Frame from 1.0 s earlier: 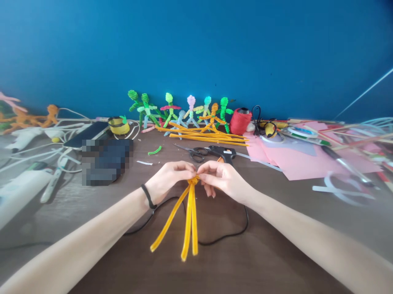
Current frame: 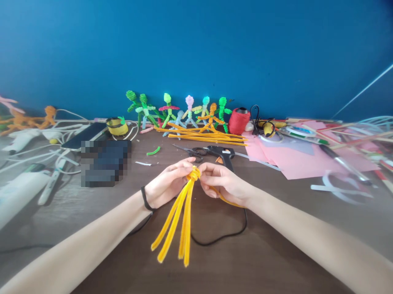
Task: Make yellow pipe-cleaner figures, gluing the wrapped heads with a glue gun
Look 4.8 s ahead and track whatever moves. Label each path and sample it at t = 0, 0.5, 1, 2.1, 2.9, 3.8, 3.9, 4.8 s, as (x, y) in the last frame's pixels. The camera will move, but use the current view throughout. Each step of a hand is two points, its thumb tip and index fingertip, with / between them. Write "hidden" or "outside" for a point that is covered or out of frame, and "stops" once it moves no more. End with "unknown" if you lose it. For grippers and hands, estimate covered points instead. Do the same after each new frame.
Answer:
yellow pipe-cleaner figure: (192, 181) (193, 181) (193, 180) (194, 182) (188, 169) (185, 163) (184, 163) (186, 167)
black glue gun: (222, 153) (222, 153) (222, 153) (222, 153) (222, 153) (223, 142) (222, 143) (216, 153)
left hand: (193, 168)/(195, 169) (194, 169)/(194, 174) (187, 160)/(184, 164) (197, 176)/(194, 178) (185, 162)/(184, 164) (180, 158)/(180, 158) (180, 157)/(180, 157) (183, 160)/(182, 161)
right hand: (200, 180)/(200, 176) (202, 181)/(201, 177) (200, 178)/(198, 175) (201, 178)/(201, 177) (217, 156)/(216, 160) (221, 148)/(226, 157) (220, 147)/(221, 154) (217, 163)/(216, 163)

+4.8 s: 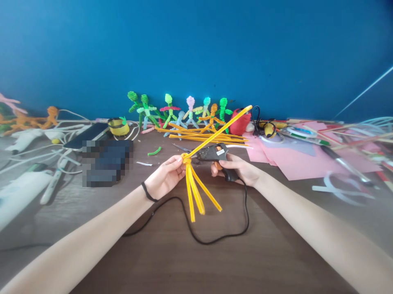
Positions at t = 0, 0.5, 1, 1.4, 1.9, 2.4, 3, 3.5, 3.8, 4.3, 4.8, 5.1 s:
yellow pipe-cleaner figure: (188, 167) (189, 167) (189, 168) (190, 168) (189, 168) (189, 167) (189, 168) (189, 168) (189, 168) (189, 168) (192, 171) (194, 174)
black glue gun: (217, 154) (217, 154) (217, 154) (217, 154) (217, 154) (217, 154) (222, 149) (228, 149) stops
left hand: (185, 160)/(184, 161) (186, 161)/(183, 163) (185, 161)/(182, 164) (185, 161)/(183, 164) (185, 162)/(183, 165) (185, 161)/(183, 163) (185, 161)/(183, 163) (185, 161)/(183, 164) (185, 161)/(182, 164) (185, 161)/(183, 163) (189, 164)/(187, 167) (192, 167)/(190, 169)
right hand: (218, 163)/(218, 164) (218, 164)/(219, 166) (218, 165)/(222, 167) (217, 165)/(220, 166) (217, 165)/(221, 164) (217, 165)/(218, 165) (222, 146)/(218, 148) (232, 144)/(232, 156) (233, 144)/(232, 157) (233, 146)/(235, 156) (211, 165)/(210, 172) (207, 167)/(206, 169)

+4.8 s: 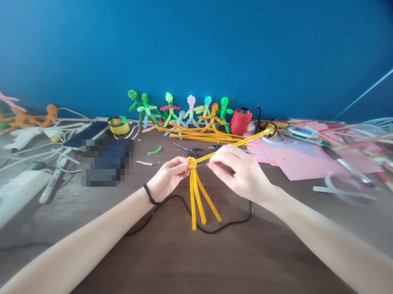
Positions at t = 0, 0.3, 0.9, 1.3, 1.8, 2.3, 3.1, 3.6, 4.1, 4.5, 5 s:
yellow pipe-cleaner figure: (193, 171) (196, 174) (196, 176) (197, 178) (197, 182) (197, 183) (199, 180) (199, 183) stops
left hand: (190, 164)/(188, 166) (193, 166)/(191, 169) (195, 168)/(193, 170) (195, 170)/(195, 170) (195, 175)/(196, 174) (195, 178)/(197, 174) (195, 167)/(195, 170) (197, 174)/(195, 176) (195, 166)/(193, 168) (198, 170)/(197, 174) (196, 169)/(194, 172)
right hand: (212, 165)/(211, 172) (209, 167)/(207, 169) (207, 170)/(210, 173) (204, 173)/(205, 172) (204, 177)/(199, 175) (204, 178)/(203, 175) (205, 175)/(203, 175) (204, 178)/(203, 178) stops

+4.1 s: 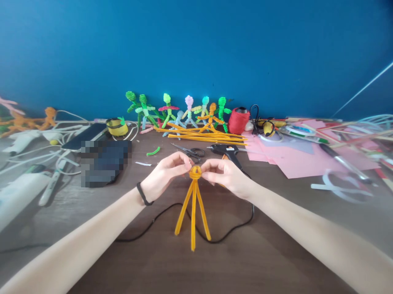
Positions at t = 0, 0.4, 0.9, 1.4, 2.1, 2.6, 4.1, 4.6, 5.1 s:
yellow pipe-cleaner figure: (195, 181) (194, 185) (194, 183) (195, 183) (193, 184) (193, 185) (193, 186) (194, 187) (189, 173)
left hand: (192, 166)/(190, 169) (196, 170)/(194, 174) (193, 169)/(191, 172) (195, 175)/(193, 178) (194, 176)/(193, 178) (194, 176)/(194, 176) (197, 178)/(194, 180) (196, 180)/(194, 182) (188, 165)/(187, 167)
right hand: (201, 177)/(201, 176) (199, 180)/(200, 181) (199, 179)/(200, 179) (200, 178)/(200, 178) (202, 181)/(201, 177) (201, 181)/(199, 179) (201, 181)/(200, 180) (201, 181)/(201, 181) (213, 163)/(217, 166)

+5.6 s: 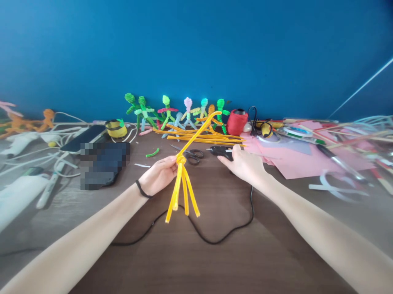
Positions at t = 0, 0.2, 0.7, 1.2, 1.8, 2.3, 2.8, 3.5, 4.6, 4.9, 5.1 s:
black glue gun: (224, 152) (223, 152) (215, 149) (212, 156) (212, 157) (212, 157) (213, 157) (213, 157) (215, 153) (221, 146) (225, 145)
left hand: (179, 159)/(182, 160) (180, 160)/(183, 161) (181, 164)/(181, 164) (182, 165)/(183, 165) (183, 166)/(180, 167) stops
right hand: (220, 157)/(233, 154) (221, 158)/(231, 151) (218, 161)/(217, 158) (216, 168)/(217, 169) (215, 171)/(219, 172) (215, 170)/(217, 170) (215, 171)/(216, 170) (215, 171)/(217, 169) (214, 163)/(214, 165) (221, 145)/(216, 153) (224, 142)/(222, 154)

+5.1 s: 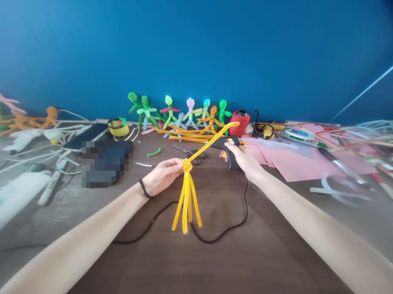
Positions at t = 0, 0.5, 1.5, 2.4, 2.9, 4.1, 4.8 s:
yellow pipe-cleaner figure: (187, 172) (187, 174) (192, 189) (191, 187) (191, 187) (194, 192) (196, 186)
left hand: (184, 166)/(182, 168) (185, 167)/(183, 168) (194, 179)/(194, 182) (194, 178)/(195, 178) (193, 180)/(198, 175) (195, 186)/(194, 184) (194, 176)/(195, 173)
right hand: (226, 143)/(223, 155) (229, 148)/(236, 162) (209, 186)/(212, 189) (205, 186)/(208, 188) (204, 185)/(202, 184) (208, 188)/(204, 184) (207, 181)/(203, 179)

